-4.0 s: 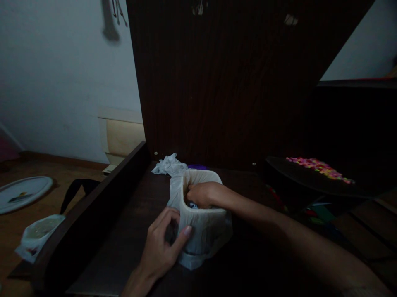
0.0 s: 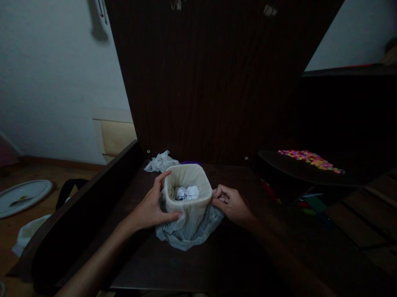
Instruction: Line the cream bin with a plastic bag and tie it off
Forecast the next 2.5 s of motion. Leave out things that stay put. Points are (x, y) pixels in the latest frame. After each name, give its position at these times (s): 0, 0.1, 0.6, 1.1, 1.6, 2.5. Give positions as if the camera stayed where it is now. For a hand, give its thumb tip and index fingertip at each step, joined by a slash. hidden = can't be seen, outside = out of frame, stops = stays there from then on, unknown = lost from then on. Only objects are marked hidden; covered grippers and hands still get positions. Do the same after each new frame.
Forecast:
white plastic bin liner: (189, 230) (188, 230) (186, 222) (183, 214) (184, 221) (185, 211)
left hand: (181, 214)/(171, 173) (180, 215)/(166, 169) (160, 217)/(165, 209) (147, 200)/(154, 204) (164, 218)/(164, 211) (156, 202)/(153, 211)
right hand: (211, 199)/(217, 201) (210, 199)/(214, 201) (215, 201)/(211, 202) (213, 184)/(205, 178) (207, 208)/(205, 205) (209, 179)/(219, 191)

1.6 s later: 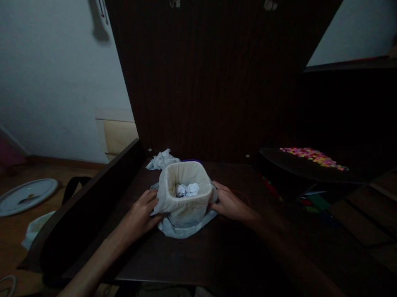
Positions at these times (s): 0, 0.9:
white plastic bin liner: (185, 217) (185, 208)
left hand: (165, 214)/(165, 208) (157, 198)/(154, 207)
right hand: (208, 205)/(205, 202) (209, 176)/(219, 188)

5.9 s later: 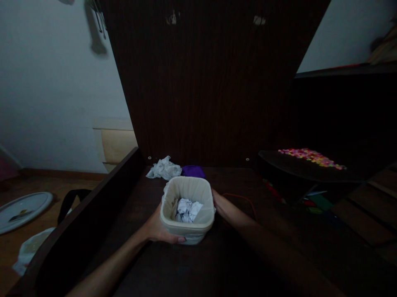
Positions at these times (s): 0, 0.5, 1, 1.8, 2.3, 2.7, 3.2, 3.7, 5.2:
brown bin rim ring: (239, 209) (239, 209) (239, 209) (239, 209) (237, 196) (195, 194) (180, 199) (181, 198) (188, 200)

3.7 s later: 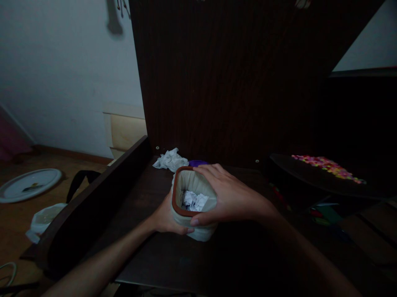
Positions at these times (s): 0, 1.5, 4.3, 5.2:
small cream bin: hidden (196, 208) (232, 166) (236, 164)
white plastic bin liner: hidden (199, 228) (230, 173) (234, 171)
brown bin rim ring: (195, 192) (203, 195) (235, 155) (241, 152)
right hand: (193, 227)/(190, 170) (201, 179)/(186, 163) (249, 157)/(246, 157) unknown

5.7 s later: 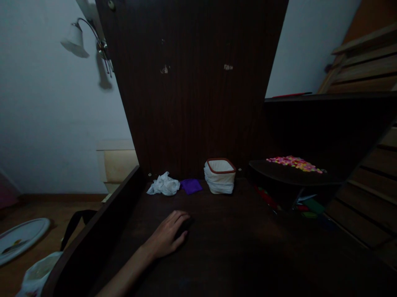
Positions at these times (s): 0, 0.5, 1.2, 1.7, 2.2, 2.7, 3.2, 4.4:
left hand: (185, 232)/(191, 219) (184, 222)/(189, 212) unknown

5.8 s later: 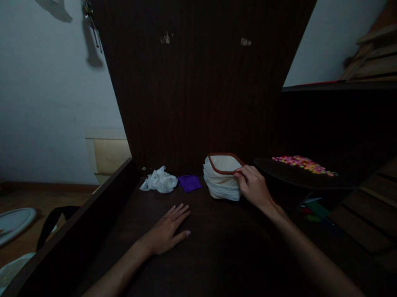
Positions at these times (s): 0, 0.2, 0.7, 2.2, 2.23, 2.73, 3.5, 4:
small cream bin: (223, 177) (220, 185) (203, 209) (196, 216) stops
white plastic bin liner: (222, 186) (218, 196) (202, 225) (200, 238) stops
brown bin rim ring: (226, 163) (222, 170) (204, 193) (197, 204) stops
left hand: (190, 234)/(192, 212) (189, 231)/(189, 204) (190, 239)/(181, 199) (194, 243)/(180, 194) (194, 243)/(180, 194) (193, 246)/(181, 196) (193, 248)/(181, 195) (193, 250)/(183, 195)
right hand: (236, 173)/(233, 177) (232, 180)/(230, 184) (215, 205)/(213, 209) (205, 236)/(197, 173) (205, 236)/(196, 173) (202, 232)/(191, 183) stops

